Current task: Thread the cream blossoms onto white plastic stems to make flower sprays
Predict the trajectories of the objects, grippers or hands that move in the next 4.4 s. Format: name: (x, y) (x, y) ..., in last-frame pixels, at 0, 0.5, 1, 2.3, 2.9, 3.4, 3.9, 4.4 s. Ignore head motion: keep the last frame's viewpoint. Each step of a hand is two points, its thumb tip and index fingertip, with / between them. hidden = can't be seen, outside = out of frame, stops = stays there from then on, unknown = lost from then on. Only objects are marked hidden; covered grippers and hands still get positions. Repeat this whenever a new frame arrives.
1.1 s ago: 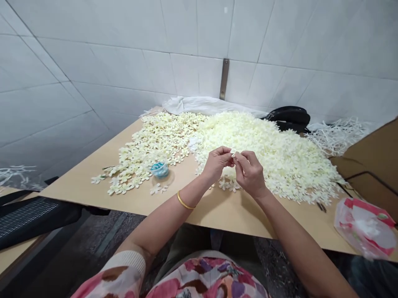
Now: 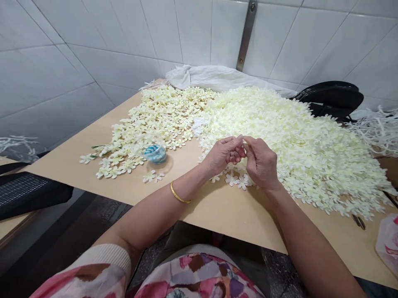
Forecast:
left hand: (245, 135)/(242, 147) (249, 142)/(251, 141) (245, 141)/(241, 142) (241, 146)/(237, 147) (245, 143)/(236, 148) (241, 140)/(238, 143) (244, 135)/(239, 146) (245, 140)/(235, 148)
right hand: (248, 146)/(241, 145) (254, 137)/(252, 157) (249, 139)/(246, 154) (244, 146)/(240, 148) (246, 144)/(246, 141) (243, 148)/(241, 136) (244, 145)/(244, 148) (241, 152)/(244, 151)

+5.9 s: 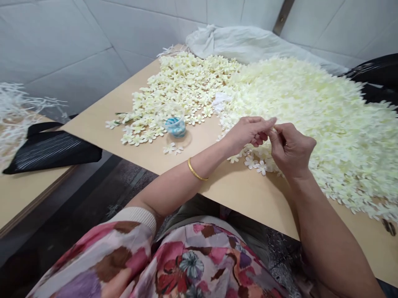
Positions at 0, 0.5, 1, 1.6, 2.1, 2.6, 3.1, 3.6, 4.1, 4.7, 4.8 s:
cream blossom: (273, 129) hidden hidden hidden (309, 100) (329, 73) (285, 127) (281, 132) (285, 129) (281, 133) (281, 133)
left hand: (282, 117)/(266, 134) (238, 129)/(231, 130) (217, 145)/(216, 144) (223, 171)/(221, 173) (338, 104)/(321, 92) (344, 83)/(335, 75) (290, 128)/(280, 128) (278, 134)/(277, 137) (288, 121)/(273, 139) (287, 131)/(272, 141) (286, 129)/(272, 141)
right hand: (268, 132)/(269, 135) (243, 149)/(241, 151) (236, 155)/(235, 159) (237, 152)/(236, 154) (320, 103)/(296, 114) (336, 65)/(314, 83) (285, 129)/(280, 127) (279, 135)/(277, 132) (286, 131)/(285, 128) (283, 134)/(281, 130) (283, 133)/(282, 129)

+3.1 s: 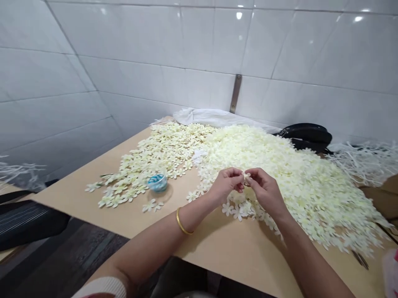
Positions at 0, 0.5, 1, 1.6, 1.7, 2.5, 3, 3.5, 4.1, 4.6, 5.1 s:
left hand: (248, 177)/(243, 177) (243, 181)/(243, 184) (246, 172)/(242, 185) (248, 178)/(242, 187) (247, 177)/(241, 187) (245, 180)/(241, 184) (248, 180)/(244, 181) (248, 179)/(245, 180) (246, 183)/(244, 183) (241, 181)/(244, 183) (246, 177)/(244, 179)
right hand: (246, 178)/(244, 176) (244, 182)/(244, 179) (248, 178)/(248, 176) (247, 180)/(246, 177) (247, 180)/(246, 177) (246, 183)/(244, 180) (246, 181)/(250, 178) (248, 182)/(248, 181) (245, 186)/(241, 186) (246, 187)/(240, 188) (246, 183)/(240, 178)

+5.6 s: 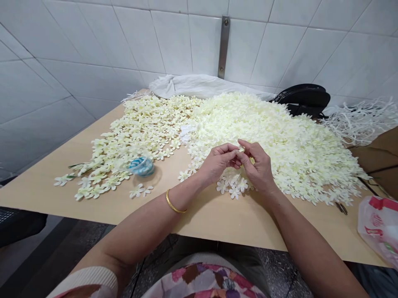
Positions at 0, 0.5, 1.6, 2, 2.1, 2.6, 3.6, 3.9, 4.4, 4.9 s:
cream blossom: (241, 150) (254, 146) (257, 143) (256, 147) (258, 148) (244, 148) (220, 144) (222, 144) (236, 151) (238, 150)
left hand: (242, 152)/(240, 154) (224, 140)/(245, 148) (222, 139)/(245, 147) (234, 141)/(247, 147) (246, 153)/(250, 143) (248, 159)/(249, 141) (220, 136)/(221, 147) (225, 137)/(224, 149) (240, 146)/(233, 157) (237, 144)/(236, 147)
right hand: (240, 153)/(236, 143) (258, 143)/(252, 147) (261, 144)/(255, 131) (258, 144)/(252, 150) (262, 142)/(254, 151) (247, 148)/(241, 142) (278, 138)/(235, 149) (275, 138)/(235, 149) (239, 155)/(236, 150) (242, 155)/(240, 149)

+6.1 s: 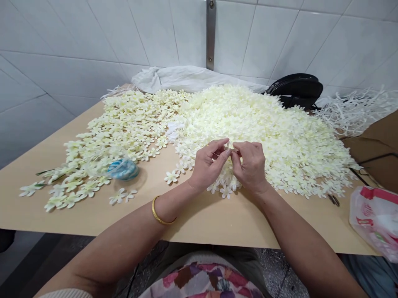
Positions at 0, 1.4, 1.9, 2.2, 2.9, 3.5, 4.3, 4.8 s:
cream blossom: (231, 146) hidden (236, 148) (231, 150) (227, 154) (227, 154) (230, 150) (230, 150)
left hand: (232, 152)/(234, 142) (266, 176)/(273, 142) (239, 146)/(234, 151) (233, 149)/(229, 152) (229, 150)/(225, 153) (228, 151)/(224, 153) (229, 150)/(228, 148) (233, 153)/(228, 156)
right hand: (234, 152)/(230, 149) (231, 149)/(226, 147) (241, 146)/(238, 148) (236, 148)/(236, 153) (229, 158)/(233, 156) (230, 158)/(231, 158) (237, 145)/(239, 151) (236, 148)/(232, 147)

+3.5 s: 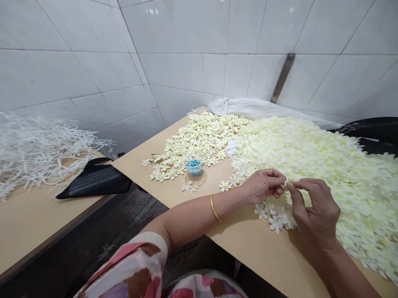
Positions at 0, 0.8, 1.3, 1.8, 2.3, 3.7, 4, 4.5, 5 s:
left hand: (292, 180)/(282, 180) (291, 179)/(287, 177) (293, 183)/(285, 184) (288, 182)/(282, 184) (289, 187)/(288, 192) (291, 175)/(283, 180) (293, 178)/(285, 183) (293, 178)/(281, 187) (292, 176)/(281, 186)
right hand: (289, 187)/(291, 187) (299, 177)/(298, 183) (298, 179)/(291, 177) (295, 178)/(295, 186) (291, 183)/(296, 194) (293, 182)/(289, 184) (296, 182)/(290, 186) (292, 183)/(284, 186) (290, 183)/(284, 186)

